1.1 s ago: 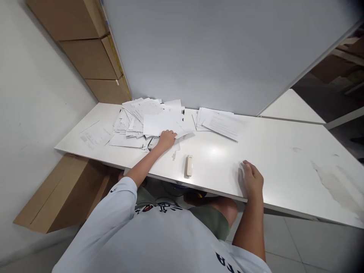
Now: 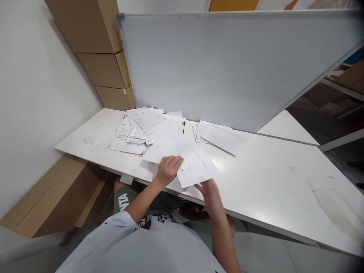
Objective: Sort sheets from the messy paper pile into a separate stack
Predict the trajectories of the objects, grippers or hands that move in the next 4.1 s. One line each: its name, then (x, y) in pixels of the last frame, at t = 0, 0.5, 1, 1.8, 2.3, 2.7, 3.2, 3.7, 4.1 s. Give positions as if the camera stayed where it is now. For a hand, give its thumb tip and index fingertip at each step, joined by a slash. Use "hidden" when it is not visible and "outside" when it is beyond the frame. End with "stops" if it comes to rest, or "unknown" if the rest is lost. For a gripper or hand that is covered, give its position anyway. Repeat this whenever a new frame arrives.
white sheets with sparse text: (191, 165) (203, 170) (143, 167) (140, 168) (150, 164) (149, 164) (179, 206) (211, 212) (213, 205)
left hand: (180, 164)/(184, 159) (137, 169)/(137, 168) (124, 182)/(129, 173) (135, 174)/(135, 168) (133, 163)/(123, 151) (134, 158)/(132, 153) (159, 189)/(160, 182) (181, 181)/(185, 179) (198, 166)/(207, 166)
right hand: (210, 177)/(204, 169) (204, 171)/(214, 154) (159, 170)/(161, 167) (158, 173)/(160, 167) (166, 172)/(167, 167) (165, 171)/(165, 165) (199, 217)/(197, 212) (231, 222)/(227, 216) (231, 213)/(224, 207)

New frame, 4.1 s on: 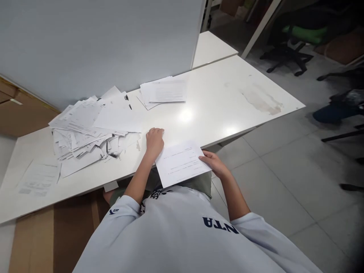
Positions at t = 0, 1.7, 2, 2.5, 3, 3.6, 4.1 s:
white sheets with sparse text: (181, 163) (158, 99) (154, 101) (151, 99) stops
white sheets with a few text lines: hidden (112, 130) (112, 130) (115, 128) (118, 126) (127, 129) (134, 126)
left hand: (159, 137)/(166, 132) (150, 163)/(149, 158) (142, 155)/(142, 150) (127, 138)/(130, 136) (128, 141)/(130, 135) (131, 137)/(133, 129) (116, 131)/(109, 121)
right hand: (198, 157)/(193, 155) (171, 104)/(176, 101) (169, 105)/(171, 100) (166, 122)/(164, 117) (165, 126)/(164, 123) (149, 128)/(144, 128) (150, 111)/(150, 106)

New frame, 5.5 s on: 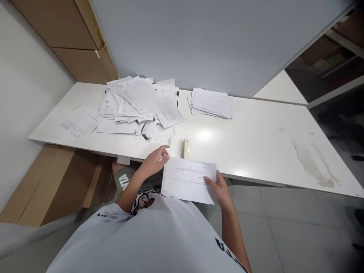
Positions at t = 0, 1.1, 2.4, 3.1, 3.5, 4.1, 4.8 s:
white sheets with a few text lines: (189, 180) (205, 177) (233, 122) (212, 106) (215, 105) stops
printed sheets with paragraphs and logo: (168, 111) (168, 111) (168, 111) (168, 111) (167, 113) (184, 121) (178, 113)
left hand: (168, 156)/(170, 148) (178, 158)/(182, 152) (184, 140)/(185, 133) (166, 129)/(170, 121) (158, 124)/(162, 123) (194, 133)/(197, 132) (160, 108)/(157, 101)
right hand: (205, 175)/(207, 168) (220, 174)/(222, 166) (243, 128)/(249, 124) (229, 120)/(231, 119) (224, 121)/(226, 116) (202, 126)/(198, 126) (199, 124)/(188, 128)

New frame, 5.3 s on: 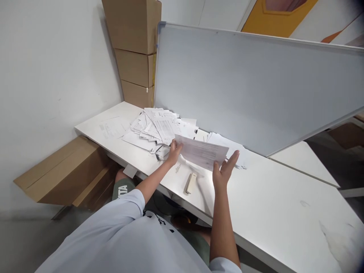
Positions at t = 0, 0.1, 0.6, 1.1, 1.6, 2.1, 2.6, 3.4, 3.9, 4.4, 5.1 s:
printed sheets with paragraphs and logo: (201, 152) (201, 157) (206, 154) (234, 164) (192, 214) (213, 221) (215, 216) (216, 212) (215, 211) (213, 210) (245, 178)
cream stapler: (191, 184) (191, 184) (191, 184) (191, 184) (191, 184) (191, 184) (197, 180) (198, 178) hidden hidden hidden
left hand: (182, 143)/(181, 140) (184, 147)/(182, 142) (185, 152)/(187, 147) (195, 157)/(197, 155) (171, 199)/(172, 186) (181, 204)/(187, 199) (189, 194)/(197, 183) (193, 186)/(202, 180) (201, 176)/(208, 171) (208, 177)/(215, 181) (197, 179)/(201, 181)

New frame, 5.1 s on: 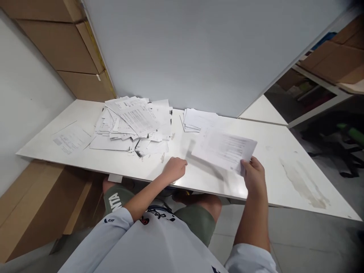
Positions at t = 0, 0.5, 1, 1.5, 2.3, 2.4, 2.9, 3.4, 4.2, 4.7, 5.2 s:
printed sheets with paragraphs and logo: (224, 150) (193, 121) (194, 121) (204, 121) stops
printed sheets with lists: (141, 118) (141, 118) (141, 118) (141, 118) (155, 123) (160, 127) (165, 136) (166, 136) (178, 142) (171, 142) (180, 148)
left hand: (183, 165)/(187, 165) (185, 169)/(185, 171) (185, 170)/(185, 172) (157, 144)/(161, 142) (147, 128)/(142, 121) (149, 133)/(147, 124) (162, 155)/(164, 145) (162, 145)/(154, 134) (176, 147)/(178, 157) (160, 145)/(146, 132) (162, 145)/(158, 139)
right hand: (240, 161)/(241, 157) (202, 131)/(208, 124) (189, 131)/(189, 128) (184, 133)/(182, 128) (189, 130)/(191, 125) (184, 133)/(184, 127) (171, 144)/(172, 136) (177, 143)/(178, 140) (194, 143)/(197, 129) (188, 141)/(187, 138) (192, 150)/(193, 146)

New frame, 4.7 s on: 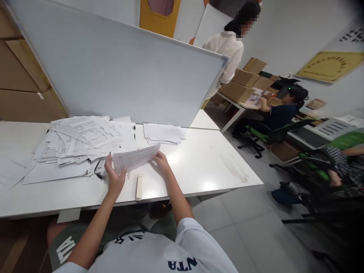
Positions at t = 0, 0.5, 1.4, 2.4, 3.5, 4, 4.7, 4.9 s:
printed sheets with lists: (135, 159) (145, 163) (163, 224) (164, 211) (163, 134) stops
printed form with tables: (94, 132) (94, 132) (94, 132) (94, 132) (94, 132) (97, 135) (107, 139) (127, 153)
left hand: (125, 165)/(108, 153) (127, 164)/(122, 158) (146, 181)/(150, 182) (148, 179)/(151, 176) (116, 200)/(119, 188) (101, 149)/(104, 140) (110, 153)/(113, 154) (131, 161)/(136, 160)
right hand: (152, 155)/(151, 153) (158, 163)/(158, 159) (181, 223)/(179, 220) (180, 208)/(178, 206) (177, 135)/(178, 132) (161, 167)/(161, 160) (166, 168)/(167, 164) (157, 163)/(150, 165)

